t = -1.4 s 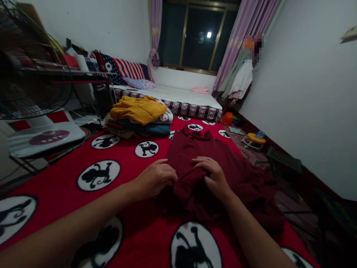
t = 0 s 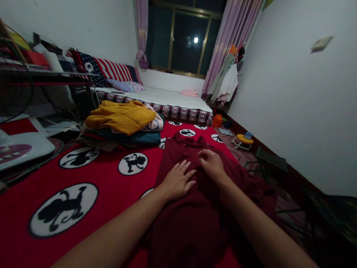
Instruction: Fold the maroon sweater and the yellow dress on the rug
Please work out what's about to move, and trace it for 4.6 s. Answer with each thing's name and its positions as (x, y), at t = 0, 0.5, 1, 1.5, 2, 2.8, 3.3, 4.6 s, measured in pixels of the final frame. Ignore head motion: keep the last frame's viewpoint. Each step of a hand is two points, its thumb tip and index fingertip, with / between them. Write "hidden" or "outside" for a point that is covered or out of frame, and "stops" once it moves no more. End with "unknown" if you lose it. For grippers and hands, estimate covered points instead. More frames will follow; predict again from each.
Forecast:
left hand: (195, 183)/(196, 172) (186, 170)/(183, 159) (187, 172)/(188, 173) (186, 171)/(190, 165) (189, 171)/(193, 169) (189, 173)/(183, 161) (189, 172)/(183, 160) (182, 189)/(183, 172)
right hand: (202, 159)/(197, 157) (186, 145)/(185, 145) (186, 140)/(187, 142) (186, 141)/(189, 143) (180, 143)/(184, 144) (183, 144)/(178, 143) (181, 140)/(181, 143) (219, 199)/(208, 184)

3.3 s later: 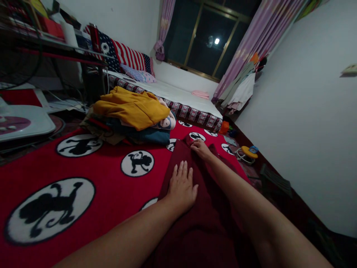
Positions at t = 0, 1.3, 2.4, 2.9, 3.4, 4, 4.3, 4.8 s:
maroon sweater: (205, 199) (206, 214) (208, 209) (205, 207) (202, 203) (203, 208) stops
left hand: (198, 184)/(192, 168) (190, 204)/(192, 183) (185, 209)/(178, 187) (170, 213)/(173, 209) (198, 210)/(200, 187) (186, 202)/(184, 182) (184, 205)/(188, 197) (172, 193)/(178, 188)
right hand: (192, 145)/(191, 148) (234, 226)/(221, 205) (217, 221)/(217, 199) (223, 222)/(218, 206) (196, 206)/(195, 186) (204, 183)/(197, 174) (188, 176)/(179, 170) (184, 163)/(179, 159)

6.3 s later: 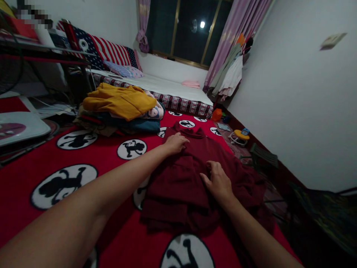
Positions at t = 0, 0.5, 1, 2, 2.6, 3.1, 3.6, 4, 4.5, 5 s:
maroon sweater: (192, 175) (190, 175) (197, 173) (193, 174) (198, 174) (200, 172) (201, 176) (191, 169) (195, 178) (195, 182)
left hand: (183, 146)/(188, 145) (182, 150)/(182, 141) (177, 164)/(175, 159) (181, 198)/(187, 177) (196, 181)/(197, 165) (193, 181)/(195, 168) (198, 187)/(201, 185) (206, 228)/(210, 224) (193, 180)/(201, 177) (190, 177)/(204, 163)
right hand: (203, 173)/(206, 164) (199, 174)/(200, 162) (219, 200)/(211, 194) (191, 175)/(189, 160) (251, 194)/(263, 185) (264, 194)/(265, 192) (289, 160)/(289, 159) (171, 177)/(167, 174) (229, 192)/(227, 186) (235, 197)/(233, 190)

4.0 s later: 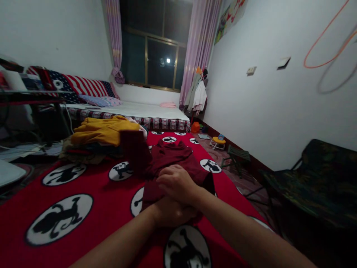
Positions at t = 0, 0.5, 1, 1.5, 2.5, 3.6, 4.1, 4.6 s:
maroon sweater: (176, 171) (181, 179) (182, 182) (179, 182) (174, 177) (173, 178) (170, 182) (175, 181)
left hand: (194, 213)/(197, 210) (180, 181)/(185, 177) (177, 180)/(185, 166) (174, 173)/(178, 170) (180, 193)/(186, 197) (175, 145)/(174, 146) (163, 160)/(162, 154) (159, 160)/(157, 160)
right hand: (161, 181)/(158, 179) (207, 183)/(206, 180) (211, 184)/(209, 180) (204, 191)/(201, 189) (180, 172)/(179, 164) (175, 177)/(176, 167) (175, 177)/(176, 167) (184, 151)/(183, 149)

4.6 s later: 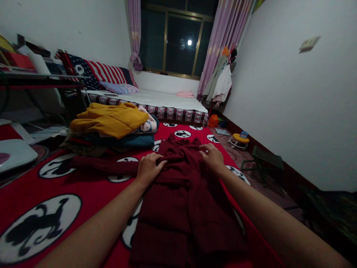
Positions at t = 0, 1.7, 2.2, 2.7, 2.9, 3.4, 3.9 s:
maroon sweater: (184, 190) (182, 187) (183, 186) (184, 186) (183, 190) (180, 198) (182, 193)
left hand: (166, 161)/(164, 160) (180, 166)/(179, 157) unknown
right hand: (200, 153)/(198, 150) (210, 238)/(197, 229) unknown

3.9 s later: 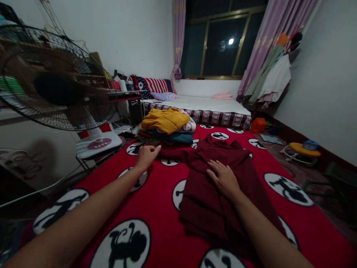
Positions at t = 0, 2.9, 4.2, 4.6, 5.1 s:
maroon sweater: (220, 186) (216, 191) (223, 191) (227, 191) (226, 191)
left hand: (161, 147)/(158, 156) (208, 149)/(211, 147) (228, 160)/(230, 155) (229, 166)/(223, 154) (230, 167)/(224, 156)
right hand: (208, 170)/(207, 163) (229, 162)/(235, 151) (241, 174)/(232, 174) (249, 160)/(245, 154) (240, 154)/(237, 153)

